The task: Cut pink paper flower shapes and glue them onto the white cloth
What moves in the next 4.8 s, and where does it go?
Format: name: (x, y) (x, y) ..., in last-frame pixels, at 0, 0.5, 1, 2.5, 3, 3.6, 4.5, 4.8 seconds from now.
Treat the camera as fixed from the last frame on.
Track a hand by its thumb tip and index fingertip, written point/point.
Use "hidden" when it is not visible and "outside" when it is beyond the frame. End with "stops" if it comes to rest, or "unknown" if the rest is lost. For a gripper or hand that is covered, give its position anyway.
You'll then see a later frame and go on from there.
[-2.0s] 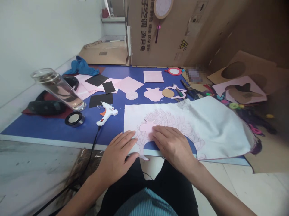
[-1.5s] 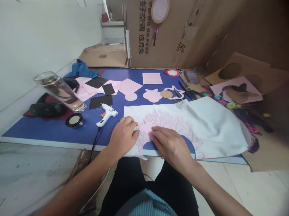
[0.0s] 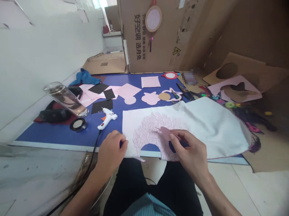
pink paper flower cutout: (166, 134) (166, 123) (164, 118) (192, 107) (202, 131) (204, 140) (196, 144) (196, 145)
white cloth with pink pattern: (187, 128) (188, 128) (187, 126) (180, 130) (176, 124) (178, 130) (177, 129) (176, 130)
left hand: (124, 140)/(122, 145) (127, 127)/(120, 134) (133, 109)/(124, 114) (131, 123)/(135, 103) (143, 144)/(147, 137) (137, 129)/(143, 128) (138, 116)/(137, 119) (134, 120)/(132, 122)
right hand: (172, 135)/(170, 136) (172, 126)/(168, 126) (171, 120)/(168, 122) (196, 103)/(200, 107) (207, 127)/(209, 132) (208, 136)/(211, 144) (198, 139)/(202, 145) (199, 140)/(202, 147)

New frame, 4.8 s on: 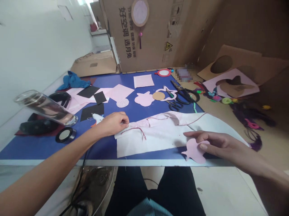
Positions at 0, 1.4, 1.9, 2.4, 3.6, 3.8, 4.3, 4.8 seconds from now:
pink paper flower cutout: (195, 150) hidden (192, 140) (187, 137) (157, 119) (157, 119) (161, 120) (161, 121)
white cloth with pink pattern: (173, 132) (171, 134) (170, 137) stops
left hand: (126, 125)/(125, 128) (134, 127)/(134, 120) (135, 135)/(132, 123) (144, 141)/(142, 126) (134, 138)/(133, 128) (128, 133)/(128, 124) (132, 124)/(138, 120) (123, 125)/(127, 118)

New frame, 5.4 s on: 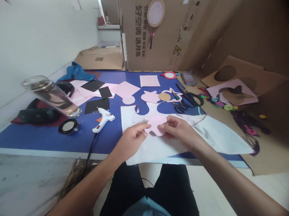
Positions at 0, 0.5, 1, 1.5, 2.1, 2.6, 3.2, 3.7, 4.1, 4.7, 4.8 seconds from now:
pink paper flower cutout: (156, 124) (154, 124) (147, 125) (147, 125) (147, 125) (147, 124) (147, 125) (148, 125) (148, 125) (143, 122) (143, 121)
left hand: (147, 132)/(153, 128) (131, 127)/(135, 124) (127, 134)/(132, 130) (127, 135)/(132, 132) (127, 136)/(132, 132) (149, 137)/(152, 133) (148, 139)/(151, 134) (148, 138)/(151, 132) stops
right hand: (158, 125)/(163, 125) (156, 118)/(159, 118) (150, 120)/(153, 119) (153, 121)/(154, 121) (153, 120)/(154, 120) (154, 120)/(153, 119) (158, 120)/(155, 118) (153, 138)/(148, 126) (157, 134)/(153, 123) (150, 127)/(148, 118) (150, 126)/(149, 117)

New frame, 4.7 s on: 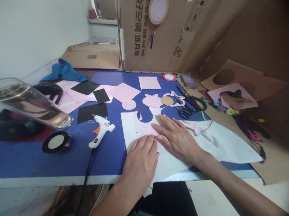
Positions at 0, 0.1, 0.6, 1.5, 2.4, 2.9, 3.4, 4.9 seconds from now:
pink paper flower cutout: (148, 130) (148, 130) (150, 132) (161, 135) (153, 134) (151, 136) (154, 134) (155, 134)
white cloth with pink pattern: (183, 144) (183, 144) (183, 144) (194, 142) (191, 145) stops
left hand: (156, 150)/(158, 142) (156, 151)/(157, 142) (156, 151)/(158, 145) (154, 151)/(157, 143) (138, 150)/(141, 136) (145, 153)/(149, 145) (152, 139)/(155, 143) (151, 140)/(157, 135)
right hand: (157, 136)/(153, 125) (157, 135)/(153, 124) (164, 138)/(158, 125) (176, 146)/(170, 132) (163, 154)/(156, 139) (163, 154)/(156, 139) (163, 153)/(156, 138) (176, 143)/(167, 132)

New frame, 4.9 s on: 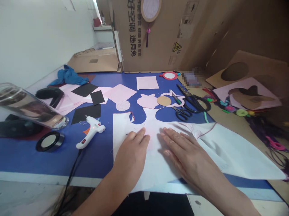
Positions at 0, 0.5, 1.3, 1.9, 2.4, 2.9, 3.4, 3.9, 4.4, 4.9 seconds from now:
right hand: (166, 149)/(158, 136) (161, 136)/(147, 128) (158, 130)/(147, 126) (160, 130)/(147, 125) (165, 127)/(150, 122) (161, 128)/(150, 123) (178, 144)/(164, 136) (190, 153)/(181, 144) stops

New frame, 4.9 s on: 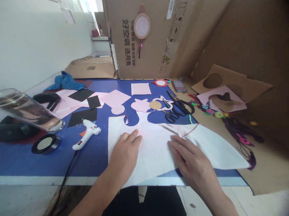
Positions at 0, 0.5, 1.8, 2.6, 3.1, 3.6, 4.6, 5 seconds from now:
left hand: (133, 144)/(141, 137) (133, 144)/(141, 139) (115, 142)/(126, 134) (133, 152)/(140, 146) stops
right hand: (176, 150)/(168, 143) (174, 149)/(162, 140) (155, 149)/(139, 138) stops

